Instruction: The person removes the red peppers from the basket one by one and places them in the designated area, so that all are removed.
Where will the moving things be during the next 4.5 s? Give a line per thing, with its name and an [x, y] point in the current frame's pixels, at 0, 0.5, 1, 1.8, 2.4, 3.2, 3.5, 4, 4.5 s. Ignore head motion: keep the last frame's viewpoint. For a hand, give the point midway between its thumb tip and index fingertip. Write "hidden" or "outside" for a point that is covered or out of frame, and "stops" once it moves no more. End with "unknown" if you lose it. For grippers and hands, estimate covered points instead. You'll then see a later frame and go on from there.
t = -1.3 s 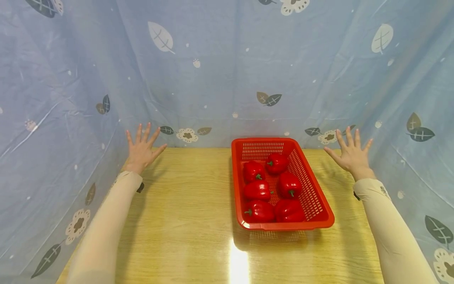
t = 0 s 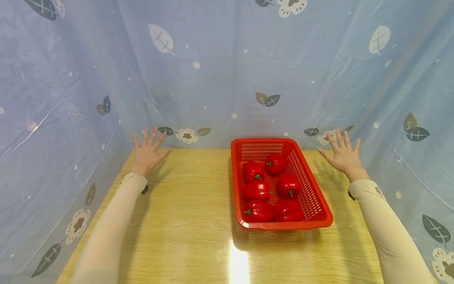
left hand: [168, 142] [177, 143] [188, 142] [208, 144] [223, 146] [238, 150] [241, 151] [244, 151] [251, 154]
right hand: [327, 141] [322, 142] [314, 145] [302, 150] [298, 154] [298, 157] stops

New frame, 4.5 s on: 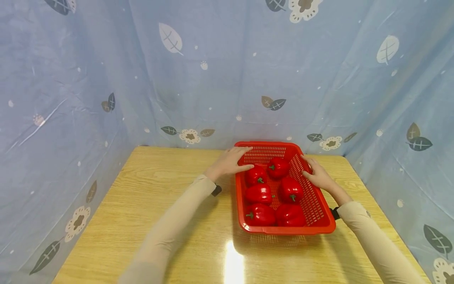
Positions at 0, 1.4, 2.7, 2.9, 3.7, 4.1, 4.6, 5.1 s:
red bell pepper: [256, 175] [256, 175] [257, 174] [257, 173] [260, 169] [260, 167] [257, 166] [252, 162]
left hand: [254, 157] [264, 167] [261, 174] [262, 172] [266, 167] [265, 164] [261, 161] [255, 158]

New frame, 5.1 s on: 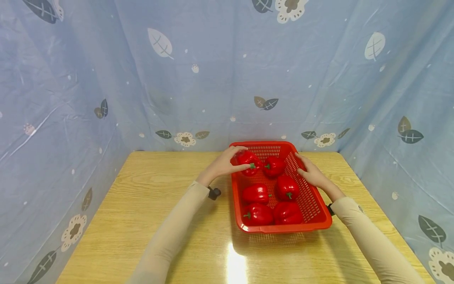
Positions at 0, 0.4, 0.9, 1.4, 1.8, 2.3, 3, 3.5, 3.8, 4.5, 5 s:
red bell pepper: [247, 163] [240, 161] [228, 162] [217, 166] [211, 170] [203, 174] [192, 173] [188, 172] [184, 172] [176, 172] [173, 172]
left hand: [250, 158] [242, 156] [228, 158] [218, 161] [212, 166] [204, 170] [192, 169] [187, 168] [185, 168] [177, 167] [173, 166]

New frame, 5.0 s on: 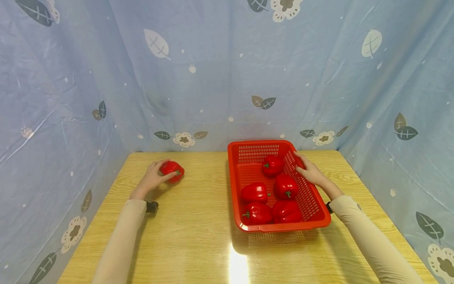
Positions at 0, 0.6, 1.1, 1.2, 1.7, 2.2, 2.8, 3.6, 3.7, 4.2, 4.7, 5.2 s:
left hand: [172, 167] [170, 166] [170, 166] [170, 166] [172, 164] [175, 161] [184, 158] [199, 156] [201, 156] [211, 156] [222, 157] [233, 158]

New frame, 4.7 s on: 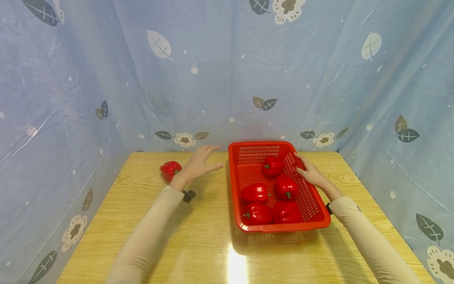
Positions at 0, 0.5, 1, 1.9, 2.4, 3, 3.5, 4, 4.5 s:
left hand: [223, 157] [234, 158] [243, 161] [251, 169] [257, 175] [264, 180] [265, 184] [266, 189] [265, 190]

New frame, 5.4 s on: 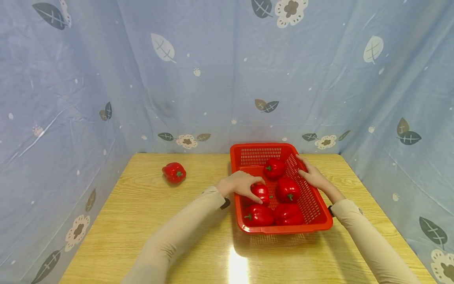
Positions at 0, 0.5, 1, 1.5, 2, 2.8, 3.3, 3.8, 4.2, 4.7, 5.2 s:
red bell pepper: [258, 193] [258, 192] [259, 190] [260, 188] [260, 187] [262, 184] [262, 182] [259, 180] [254, 178] [250, 176] [247, 173]
left hand: [264, 196] [265, 193] [267, 190] [267, 189] [268, 187] [268, 185] [269, 183] [266, 181] [261, 179] [256, 176] [252, 173]

